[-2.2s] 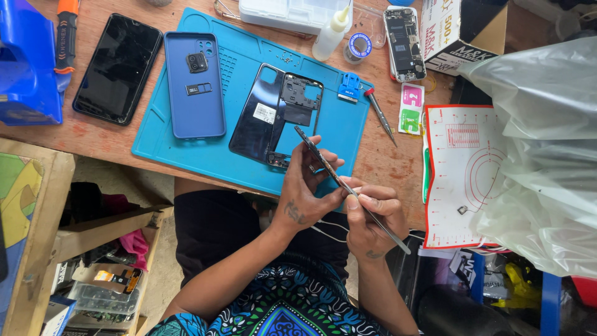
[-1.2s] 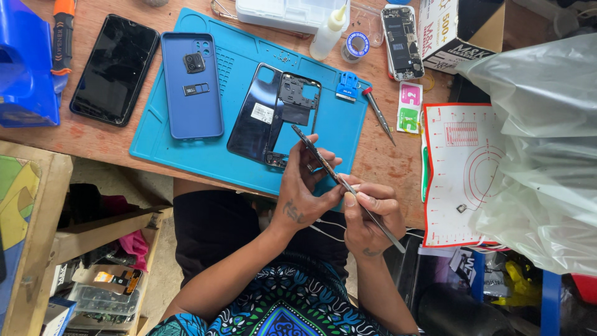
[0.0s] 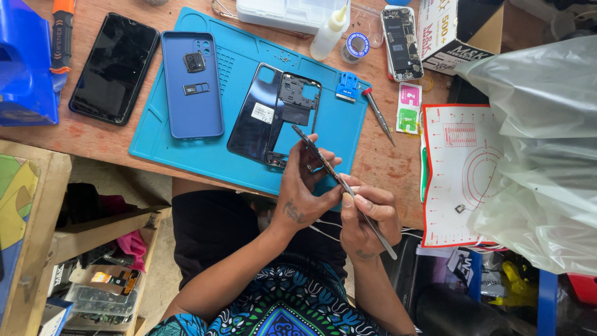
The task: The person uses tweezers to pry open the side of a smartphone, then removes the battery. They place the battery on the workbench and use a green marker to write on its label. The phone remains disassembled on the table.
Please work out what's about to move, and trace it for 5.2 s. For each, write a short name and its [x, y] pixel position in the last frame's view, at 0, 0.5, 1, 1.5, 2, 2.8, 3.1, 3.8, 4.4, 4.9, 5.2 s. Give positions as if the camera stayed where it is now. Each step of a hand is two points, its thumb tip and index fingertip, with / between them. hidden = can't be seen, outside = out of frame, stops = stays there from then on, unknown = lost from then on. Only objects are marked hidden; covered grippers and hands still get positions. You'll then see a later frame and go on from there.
metal tweezers: [365, 216] [367, 215] [368, 215] [369, 214] [372, 214] [371, 213] [373, 213] [376, 210] [358, 220] [369, 216] [369, 215]

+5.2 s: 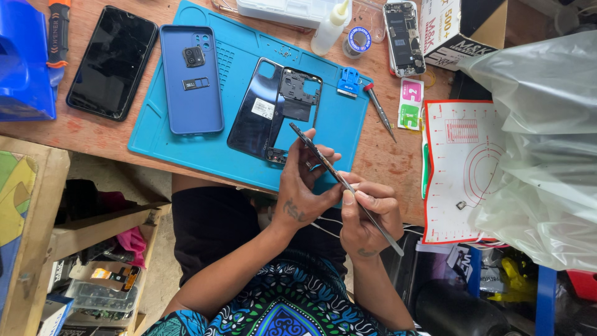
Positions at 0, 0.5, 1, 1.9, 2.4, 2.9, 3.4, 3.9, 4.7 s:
metal tweezers: [368, 214] [371, 213] [374, 211] [374, 213] [375, 212] [369, 214] [370, 214] [373, 212] [380, 203]

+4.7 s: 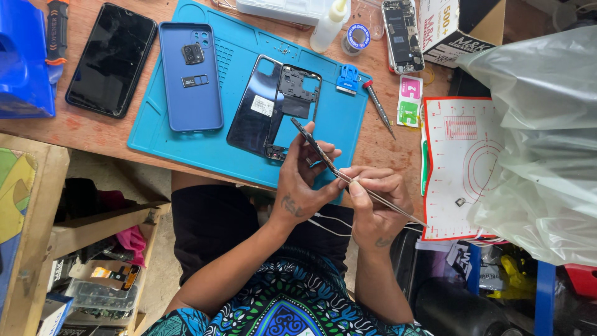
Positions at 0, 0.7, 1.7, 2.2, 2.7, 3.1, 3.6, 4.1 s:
metal tweezers: [381, 199] [379, 187] [379, 200] [376, 206] [371, 210] [376, 206] [367, 212] [372, 208]

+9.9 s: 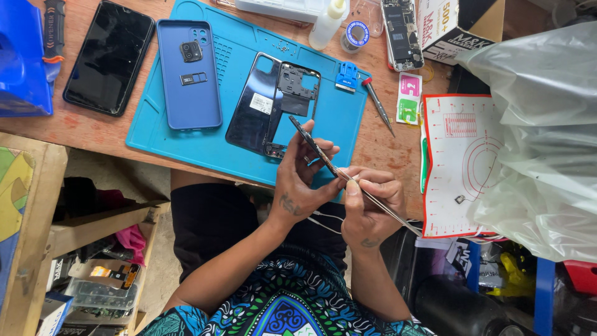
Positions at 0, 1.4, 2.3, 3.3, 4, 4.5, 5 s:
opened smartphone with exposed battery: [322, 156] [323, 161] [341, 154] [341, 154] [327, 169] stops
metal tweezers: [378, 203] [417, 196] [390, 191] [397, 191] [354, 236] [424, 212] [378, 153]
left hand: [345, 182]/[311, 123] [337, 178]/[314, 123] [351, 165]/[330, 124] [344, 175]/[346, 164] [321, 159]/[338, 143] [330, 176]/[350, 150] [325, 177]/[350, 149]
right hand: [352, 183]/[365, 186] [392, 181]/[407, 179] [369, 178]/[380, 164] [381, 180]/[380, 169] [322, 207]/[347, 207] [402, 193]/[409, 183] [372, 165]/[384, 158]

